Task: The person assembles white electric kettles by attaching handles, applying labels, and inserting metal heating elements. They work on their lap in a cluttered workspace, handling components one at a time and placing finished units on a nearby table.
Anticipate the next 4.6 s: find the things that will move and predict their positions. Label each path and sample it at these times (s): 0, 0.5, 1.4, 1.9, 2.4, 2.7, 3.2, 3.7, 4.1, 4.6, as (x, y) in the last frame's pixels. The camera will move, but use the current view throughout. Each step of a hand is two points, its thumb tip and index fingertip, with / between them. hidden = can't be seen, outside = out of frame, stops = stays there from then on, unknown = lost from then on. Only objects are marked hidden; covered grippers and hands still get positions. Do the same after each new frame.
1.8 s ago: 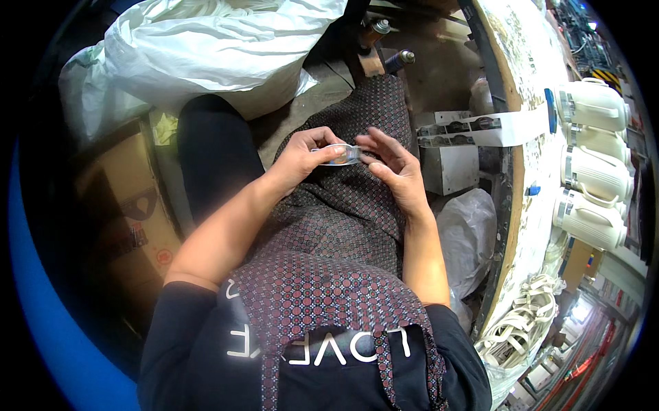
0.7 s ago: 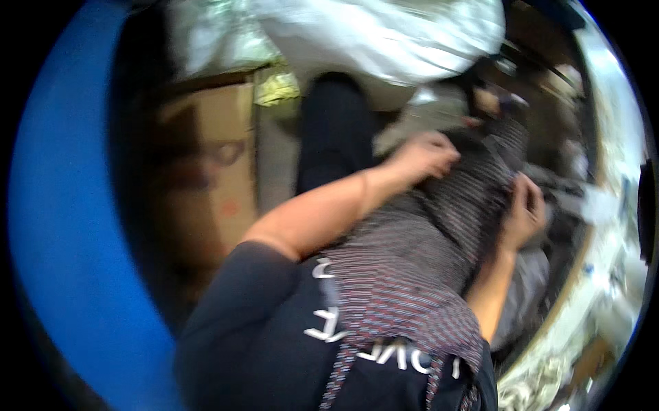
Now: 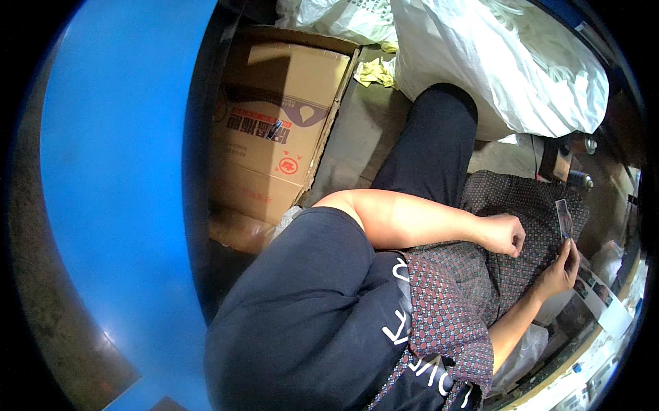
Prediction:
dark printed sticker label: (564, 220) (564, 219) (556, 210) (554, 207) (553, 305) (485, 260) (483, 259) stops
white plastic kettle body: hidden hidden (309, 159) (315, 111) (534, 197) (537, 199) (538, 202) (532, 197) (541, 201) (535, 198)
left hand: (513, 256)/(514, 253) (518, 250)/(518, 246) (313, 154)/(314, 136) (249, 105)/(257, 72) (448, 209)/(496, 214) (463, 253)/(489, 209) (477, 242)/(486, 190) (473, 242)/(485, 176) (471, 239)/(482, 179) (475, 245)/(485, 176)
right hand: (569, 243)/(571, 240) (569, 241)/(571, 237) (565, 231)/(565, 229) (561, 226)/(564, 224) (554, 302)/(556, 296) (500, 273)/(498, 270) (495, 272)/(494, 270) (499, 272)/(510, 267) (495, 251)/(553, 246) (500, 266)/(549, 263)

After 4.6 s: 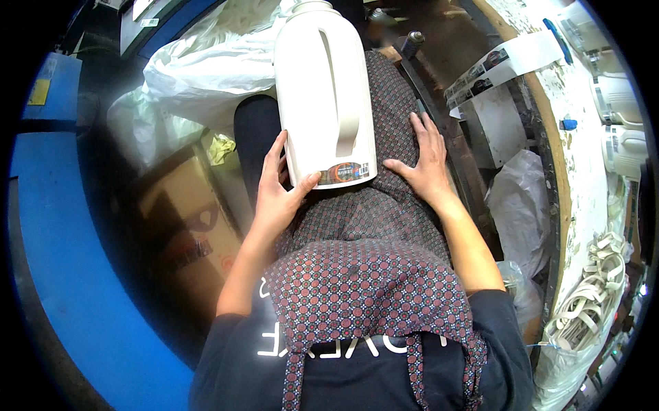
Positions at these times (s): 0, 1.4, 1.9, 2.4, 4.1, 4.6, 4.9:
white plastic kettle body: (323, 98) (320, 99) (319, 98) (314, 94) (317, 120) (304, 118) (312, 118)
white sealing ring: hidden hidden hidden hidden hidden (257, 26) (262, 11)
left hand: (322, 174)/(282, 132) (332, 198)/(303, 129) (332, 167)/(307, 129) (269, 146)/(240, 123) (346, 123)/(320, 80) (336, 126)/(309, 121) (340, 125)/(310, 121)
right hand: (385, 162)/(413, 111) (326, 142)/(350, 90) (360, 147)/(371, 80) (325, 127)/(332, 108) unknown

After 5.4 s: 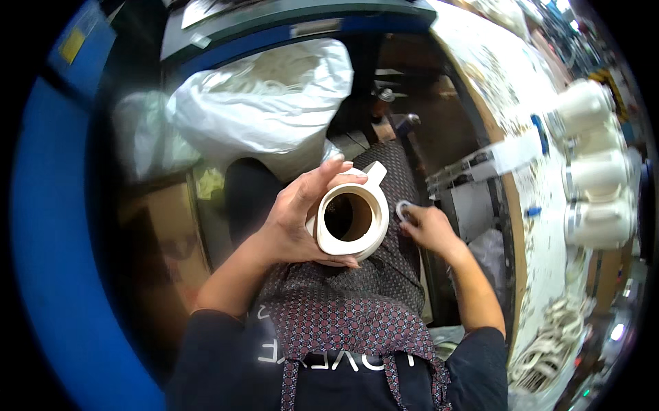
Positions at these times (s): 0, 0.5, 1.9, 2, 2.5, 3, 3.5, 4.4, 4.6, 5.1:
white plastic kettle body: (350, 219) (366, 221) outside outside outside outside stops
white sealing ring: (406, 213) (371, 227) hidden hidden hidden hidden hidden hidden hidden hidden
white plastic kettle body: outside outside outside outside (133, 69) (148, 94) (347, 159) (288, 177) (306, 181) (306, 199)
round chrome and white kettle base: hidden hidden hidden hidden hidden hidden hidden (454, 365) (461, 380) (454, 352)
left hand: (355, 263)/(339, 157) (388, 262)/(388, 168) outside outside (129, 131)/(130, 123) (183, 193)/(195, 173) (223, 201)/(269, 165) (210, 91)/(228, 95) (217, 95)/(244, 97) (217, 99)/(243, 104)
right hand: (402, 220)/(404, 210) (390, 253)/(384, 243) outside outside outside (288, 39)/(283, 5) (389, 210)/(389, 180) (464, 352)/(474, 358) (463, 374)/(464, 381) (457, 336)/(462, 336)

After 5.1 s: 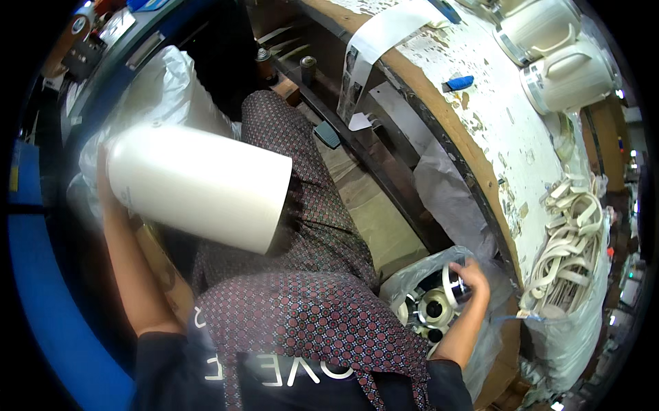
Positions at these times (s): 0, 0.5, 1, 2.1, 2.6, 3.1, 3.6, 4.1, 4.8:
white plastic kettle body: (198, 187) (169, 211) (189, 191) (161, 204) (160, 190) (164, 167) (164, 168) (169, 178) (178, 199)
round chrome and white kettle base: (456, 285) (306, 148) (271, 110) (187, 174) (277, 145) (252, 176) (242, 189) (244, 188) hidden
white U-shaped carry handle: hidden hidden hidden hidden hidden hidden (554, 191) (602, 130) (352, 40)
left hand: (103, 149)/(125, 139) (88, 240)/(97, 218) (113, 236)/(121, 216) (106, 235)/(106, 220) (75, 301)/(58, 266) (88, 166)/(78, 144) (91, 145)/(96, 136) (100, 163)/(104, 147) (168, 254)/(146, 226)
right hand: (452, 266)/(460, 264) (343, 120)/(331, 121) (260, 162)/(283, 105) (211, 228)/(205, 155) (254, 110)/(256, 112) (524, 256)/(532, 237) (565, 208)/(575, 209) (618, 174)/(613, 176) (311, 102)/(287, 133)

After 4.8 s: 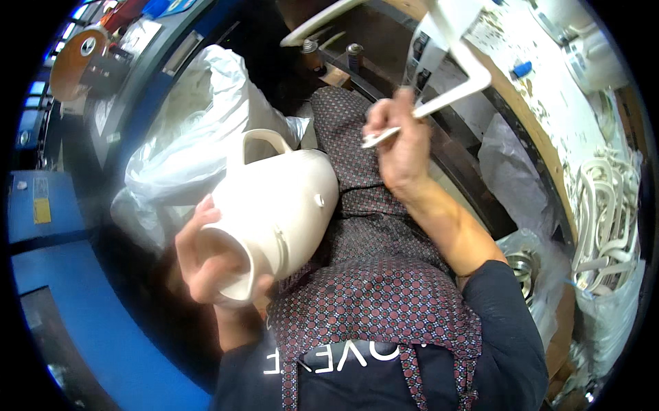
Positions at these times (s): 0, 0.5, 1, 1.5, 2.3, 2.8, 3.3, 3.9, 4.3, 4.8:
white plastic kettle body: (273, 218) (268, 223) (309, 205) (268, 225) (319, 247) (330, 245) (223, 268) hidden hidden hidden
round chrome and white kettle base: hidden hidden hidden hidden hidden hidden hidden (540, 40) (524, 8) (524, 8)
white U-shaped carry handle: (438, 31) (273, 72) (213, 101) (203, 126) (244, 149) (264, 107) (87, 214) hidden hidden hidden
left hand: (276, 284)/(233, 252) (306, 305)/(260, 269) (223, 203)/(191, 167) (244, 178)/(242, 157) (265, 188)/(281, 181) (274, 184)/(289, 171) (95, 197)/(114, 170) (335, 133)/(340, 127) (396, 33)/(403, 51) (414, 43)/(414, 55)
right hand: (403, 97)/(379, 130) (312, 150)/(291, 162) (308, 142)/(296, 130) (258, 236)/(267, 196) (342, 273)/(325, 252) (352, 266)/(334, 255) (281, 219)/(274, 190) unknown

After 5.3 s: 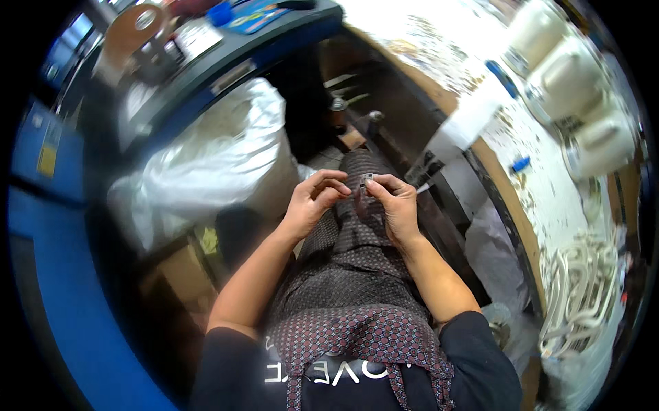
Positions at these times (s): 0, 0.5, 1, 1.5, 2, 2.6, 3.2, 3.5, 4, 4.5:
dark printed sticker label: (362, 195) (318, 208) (311, 209) (322, 192) (323, 195) (337, 174) (316, 188) (307, 192) (359, 197) (346, 181)
white plastic kettle body: hidden hidden hidden hidden hidden (186, 316) (211, 342) (138, 287) (275, 271) (290, 241)
left hand: (338, 191)/(344, 176) (310, 204)/(314, 209) (310, 205)/(313, 210) (297, 194)/(302, 191) (308, 199)/(310, 201) (230, 210)/(228, 215) (207, 330)/(201, 334) (155, 277)/(146, 293) (310, 288)/(308, 256) (296, 299)/(283, 288)
right hand: (368, 184)/(365, 180) (338, 200)/(338, 185) (327, 203)/(330, 200) (343, 189)/(345, 187) (347, 187)/(347, 187) (357, 180)/(356, 175) (337, 186)/(336, 182) (326, 184)/(320, 158) (369, 235)/(390, 201) (329, 253)/(350, 178)

